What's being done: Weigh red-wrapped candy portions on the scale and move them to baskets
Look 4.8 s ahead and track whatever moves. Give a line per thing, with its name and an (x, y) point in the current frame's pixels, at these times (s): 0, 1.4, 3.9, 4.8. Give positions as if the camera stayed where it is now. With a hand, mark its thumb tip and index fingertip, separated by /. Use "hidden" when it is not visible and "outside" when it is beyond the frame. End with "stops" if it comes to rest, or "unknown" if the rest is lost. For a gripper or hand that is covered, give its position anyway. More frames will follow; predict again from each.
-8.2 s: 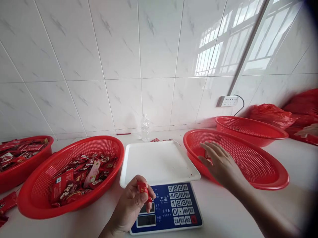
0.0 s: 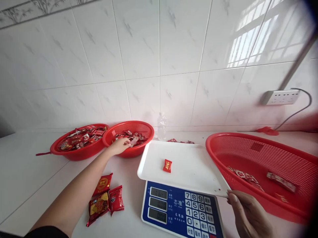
left hand: (130, 141)/(128, 140) (144, 152)/(141, 145) unknown
right hand: (229, 197)/(227, 194) (248, 186)/(231, 182) (241, 187)/(230, 185) (239, 188)/(228, 183)

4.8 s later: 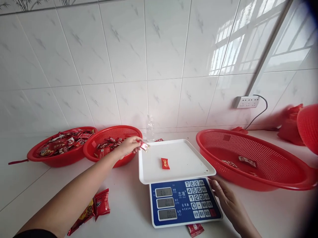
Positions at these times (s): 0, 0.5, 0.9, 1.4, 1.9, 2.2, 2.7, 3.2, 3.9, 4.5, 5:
pink and gold wrapped candy: (144, 146) (168, 160) stops
orange-red square snack packet: hidden hidden hidden hidden hidden (110, 143) (152, 155) (151, 157) stops
dark maroon wrapped candy: hidden hidden hidden hidden hidden hidden (148, 141) (161, 146) (177, 151) (173, 158) (173, 161)
left hand: (141, 144)/(142, 142) (162, 160)/(164, 155) (119, 150)/(118, 149) unknown
right hand: (212, 180)/(205, 177) (212, 181)/(206, 178) (211, 180)/(205, 178) (211, 181)/(206, 179) (210, 180)/(205, 179) (210, 181)/(205, 179) (209, 181)/(204, 178) (218, 184)/(213, 181) (182, 153)/(179, 153) (176, 158)/(174, 156) (155, 176)/(148, 164)

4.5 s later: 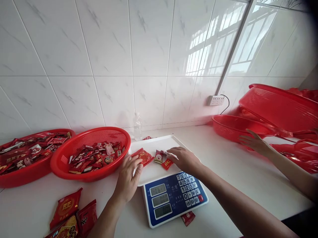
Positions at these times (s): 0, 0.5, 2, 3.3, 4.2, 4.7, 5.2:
orange-red square snack packet: (143, 157) (144, 158) (144, 161) (149, 164) (158, 166) stops
dark maroon wrapped candy: (166, 155) (174, 160) stops
round red basket of candies: (91, 153) (91, 153) (91, 153) (91, 153) (90, 161) (87, 164) (86, 166)
left hand: (141, 165)/(144, 160) (143, 167)/(146, 164) (141, 167)/(141, 160) (128, 159)/(130, 152) (117, 164)/(118, 169) (116, 167)/(113, 168) unknown
right hand: (167, 154)/(164, 152) (149, 176)/(141, 164) (170, 148)/(164, 146) (156, 174)/(151, 169) (208, 170)/(203, 169) stops

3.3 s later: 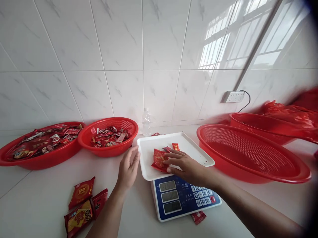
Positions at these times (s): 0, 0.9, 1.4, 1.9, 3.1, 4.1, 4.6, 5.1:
orange-red square snack packet: (160, 160) (169, 158) stops
red snack packet with white print: hidden hidden hidden hidden hidden hidden (118, 152) (152, 160)
round red basket of candies: (108, 136) (102, 153) (100, 155) (97, 158) stops
left hand: (138, 153)/(139, 147) (127, 157)/(127, 162) (125, 160)/(122, 161) unknown
right hand: (166, 170)/(161, 165) (223, 171)/(217, 169) (223, 170)/(216, 169) (222, 170)/(214, 171) (220, 169)/(212, 169) (216, 169)/(210, 170) (214, 169)/(209, 171) (204, 167)/(198, 165)

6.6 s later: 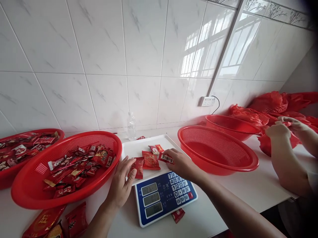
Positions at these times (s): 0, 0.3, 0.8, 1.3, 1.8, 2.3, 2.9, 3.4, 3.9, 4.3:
orange-red square snack packet: (151, 161) (151, 161) (151, 161) (151, 161) (151, 161) (151, 161) (184, 141) hidden hidden hidden
long red and white wrapped candy: (166, 158) (193, 142) (195, 149) (195, 149) (195, 149) (195, 149) hidden hidden hidden hidden
left hand: (135, 169)/(137, 160) (136, 169)/(138, 161) (136, 170)/(138, 161) (136, 170)/(138, 162) (136, 170)/(139, 162) (137, 169)/(138, 161) (135, 169)/(137, 160) (132, 168)/(132, 155) (133, 169)/(133, 157) (130, 167)/(132, 158)
right hand: (169, 162)/(163, 155) (190, 142)/(188, 135) (160, 152)/(152, 147) (176, 141)/(172, 135) (159, 147)/(156, 148) (162, 157)/(159, 147) (183, 140)/(179, 135) (138, 181)/(130, 165) (176, 142)/(171, 138) (169, 157)/(167, 149)

